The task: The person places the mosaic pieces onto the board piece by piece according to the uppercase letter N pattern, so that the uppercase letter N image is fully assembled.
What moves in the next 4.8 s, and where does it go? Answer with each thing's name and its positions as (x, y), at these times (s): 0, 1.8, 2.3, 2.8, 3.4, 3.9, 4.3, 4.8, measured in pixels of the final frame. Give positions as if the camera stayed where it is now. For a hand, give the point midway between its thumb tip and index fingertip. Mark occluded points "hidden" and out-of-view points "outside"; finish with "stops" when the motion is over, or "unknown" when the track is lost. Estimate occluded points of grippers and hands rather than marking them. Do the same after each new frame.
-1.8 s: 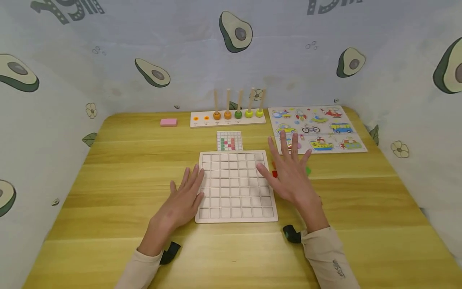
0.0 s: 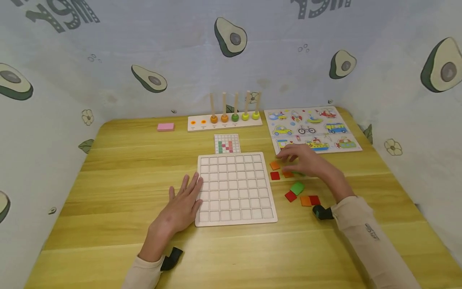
orange square tile: (275, 165) (275, 166) (275, 166) (274, 167) (261, 166) (246, 173) (243, 175) (241, 175)
right hand: (288, 166) (284, 169) (284, 168) (284, 167) (270, 163) (255, 170) (251, 173) (249, 173)

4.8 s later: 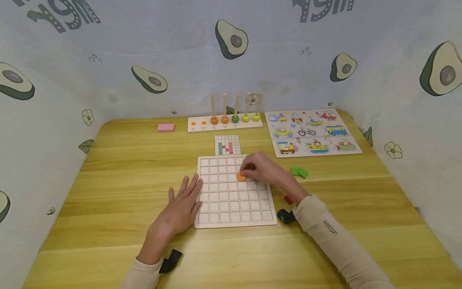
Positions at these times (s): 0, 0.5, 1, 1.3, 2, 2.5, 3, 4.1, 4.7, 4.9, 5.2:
right hand: (248, 175) (249, 176) (251, 172) (265, 168) (294, 172) (298, 175) stops

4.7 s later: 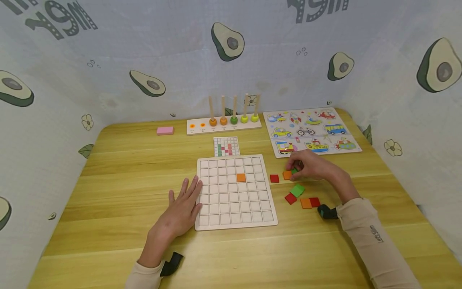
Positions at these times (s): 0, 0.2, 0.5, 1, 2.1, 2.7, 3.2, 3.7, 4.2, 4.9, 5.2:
orange square tile: (287, 174) (288, 175) (288, 175) (285, 176) (251, 185) (244, 187) stops
right hand: (298, 177) (298, 176) (298, 176) (296, 175) (261, 181) (252, 185) (251, 186) (251, 186) (265, 179) (302, 193) (308, 200)

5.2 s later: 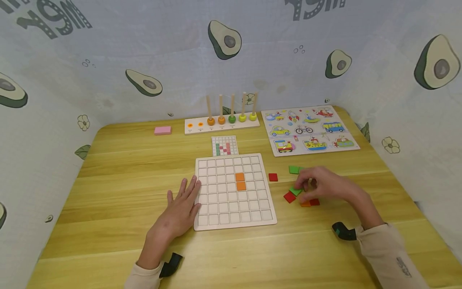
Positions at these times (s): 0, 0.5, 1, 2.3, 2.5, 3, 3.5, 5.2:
orange square tile: (305, 203) (305, 203) (304, 201) (304, 202) (302, 200) (279, 193) (259, 191) (242, 195)
right hand: (306, 198) (311, 201) (314, 205) (313, 202) (310, 199) (290, 191) (268, 189) (251, 196)

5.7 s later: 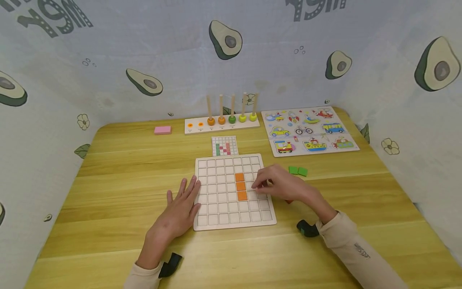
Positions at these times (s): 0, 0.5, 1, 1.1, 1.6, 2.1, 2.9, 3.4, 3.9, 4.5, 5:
red square tile: (313, 203) (313, 203) (313, 203) (313, 203) (313, 203) (312, 200) (311, 200) (287, 205) (259, 204) (244, 206) (243, 206)
right hand: (263, 194) (289, 197) (305, 201) (308, 202) (320, 203) (321, 204) (321, 204) (297, 205) (268, 204) (252, 206) (250, 206)

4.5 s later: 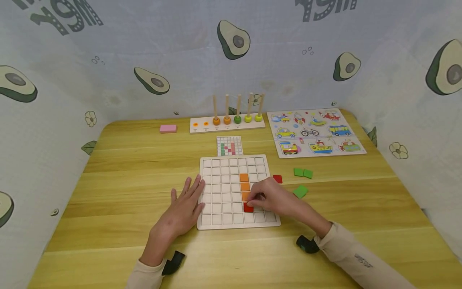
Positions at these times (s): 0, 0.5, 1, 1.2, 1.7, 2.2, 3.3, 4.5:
right hand: (256, 207) (254, 207) (258, 198) (273, 188) (288, 180) (288, 181) (289, 183) (281, 181)

